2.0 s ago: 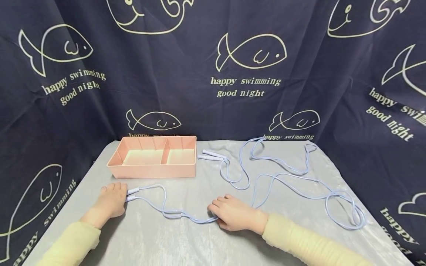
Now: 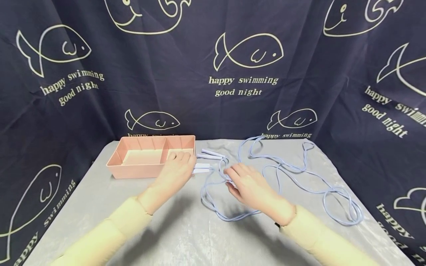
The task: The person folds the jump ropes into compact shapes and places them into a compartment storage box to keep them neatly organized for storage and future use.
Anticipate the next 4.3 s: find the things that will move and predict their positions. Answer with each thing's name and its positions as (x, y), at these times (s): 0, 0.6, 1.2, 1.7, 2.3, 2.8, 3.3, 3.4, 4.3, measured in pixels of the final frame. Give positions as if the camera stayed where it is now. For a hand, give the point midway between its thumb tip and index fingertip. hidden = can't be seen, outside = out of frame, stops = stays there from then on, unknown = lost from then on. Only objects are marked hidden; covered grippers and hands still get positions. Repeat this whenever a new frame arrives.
light blue jump rope: (230, 219) (233, 219) (234, 218) (235, 217) (238, 217) (234, 201) (240, 187) (241, 184) (221, 164)
left hand: (196, 166) (212, 166) (214, 167) (210, 164) (191, 155) (185, 154) (187, 154) (188, 155) (214, 158)
right hand: (229, 180) (227, 175) (228, 175) (231, 169) (256, 212) (258, 198) (261, 164) (263, 159) (254, 137)

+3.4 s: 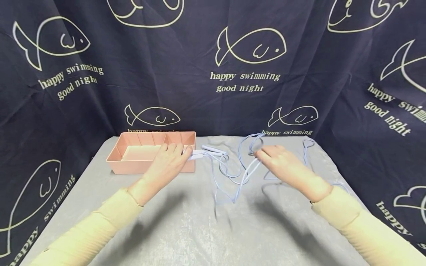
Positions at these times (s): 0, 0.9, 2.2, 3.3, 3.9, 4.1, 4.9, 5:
light blue jump rope: (242, 182) (223, 161) (226, 173) (204, 144) (199, 148) (203, 150) (231, 182) (231, 186)
left hand: (189, 151) (215, 155) (219, 164) (191, 142) (185, 145) (189, 148) (222, 173) (224, 176)
right hand: (264, 157) (256, 135) (258, 134) (262, 161) (248, 171) (247, 164) (244, 128) (243, 127)

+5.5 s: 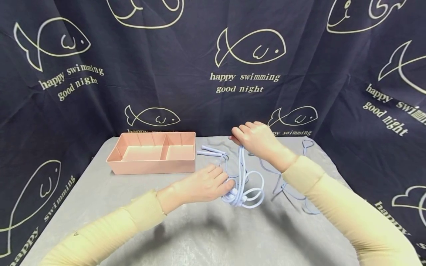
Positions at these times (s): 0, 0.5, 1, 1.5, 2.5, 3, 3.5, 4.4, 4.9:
light blue jump rope: (238, 196) (237, 181) (237, 176) (242, 179) (220, 158) (202, 148) (210, 155) (241, 188) (240, 201)
left hand: (230, 182) (229, 172) (230, 168) (236, 171) (210, 156) (192, 149) (198, 152) (232, 176) (234, 186)
right hand: (239, 133) (235, 147) (233, 160) (233, 166) (256, 164) (254, 167) (244, 161) (239, 121) (241, 132)

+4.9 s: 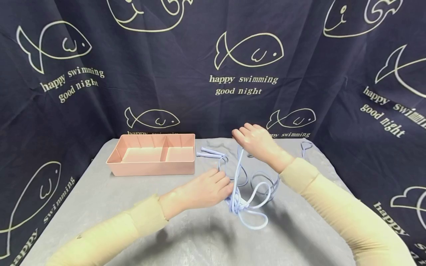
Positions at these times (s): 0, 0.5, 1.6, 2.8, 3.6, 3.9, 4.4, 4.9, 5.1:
light blue jump rope: (239, 202) (228, 194) (200, 146) (219, 166) (242, 200) (244, 203) (242, 193) (224, 158) (215, 150)
left hand: (233, 187) (219, 183) (191, 150) (210, 161) (234, 184) (236, 187) (233, 179) (218, 157) (211, 151)
right hand: (240, 133) (251, 140) (239, 178) (239, 149) (237, 130) (237, 135) (234, 151) (240, 154) (239, 163)

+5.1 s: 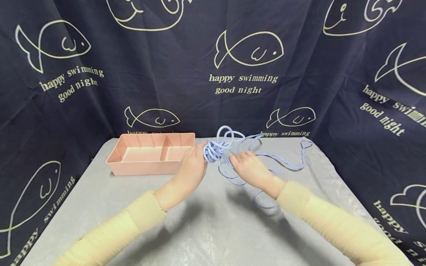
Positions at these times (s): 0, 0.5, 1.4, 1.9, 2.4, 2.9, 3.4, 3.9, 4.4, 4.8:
light blue jump rope: (215, 149) (202, 138) (215, 155) (228, 167) (235, 177) (233, 180) (233, 183) (222, 159) (207, 134) (201, 138)
left hand: (211, 150) (194, 146) (205, 153) (219, 160) (226, 165) (222, 167) (221, 169) (211, 151) (195, 136) (190, 143)
right hand: (239, 161) (237, 168) (235, 163) (240, 146) (240, 145) (239, 148) (238, 154) (238, 159) (231, 175) (231, 177)

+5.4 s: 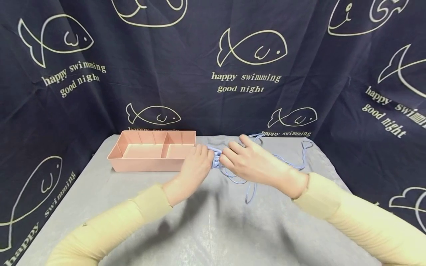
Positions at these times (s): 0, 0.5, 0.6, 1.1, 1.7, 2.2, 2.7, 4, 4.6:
light blue jump rope: (218, 159) (240, 177) (243, 181) (247, 191) (233, 163) (215, 138) (206, 137) (241, 187) (235, 173)
left hand: (211, 156) (229, 168) (230, 170) (232, 175) (223, 158) (204, 140) (192, 141) (229, 176) (225, 165)
right hand: (236, 157) (242, 135) (243, 133) (248, 139) (248, 154) (240, 174) (234, 189) (249, 150) (245, 159)

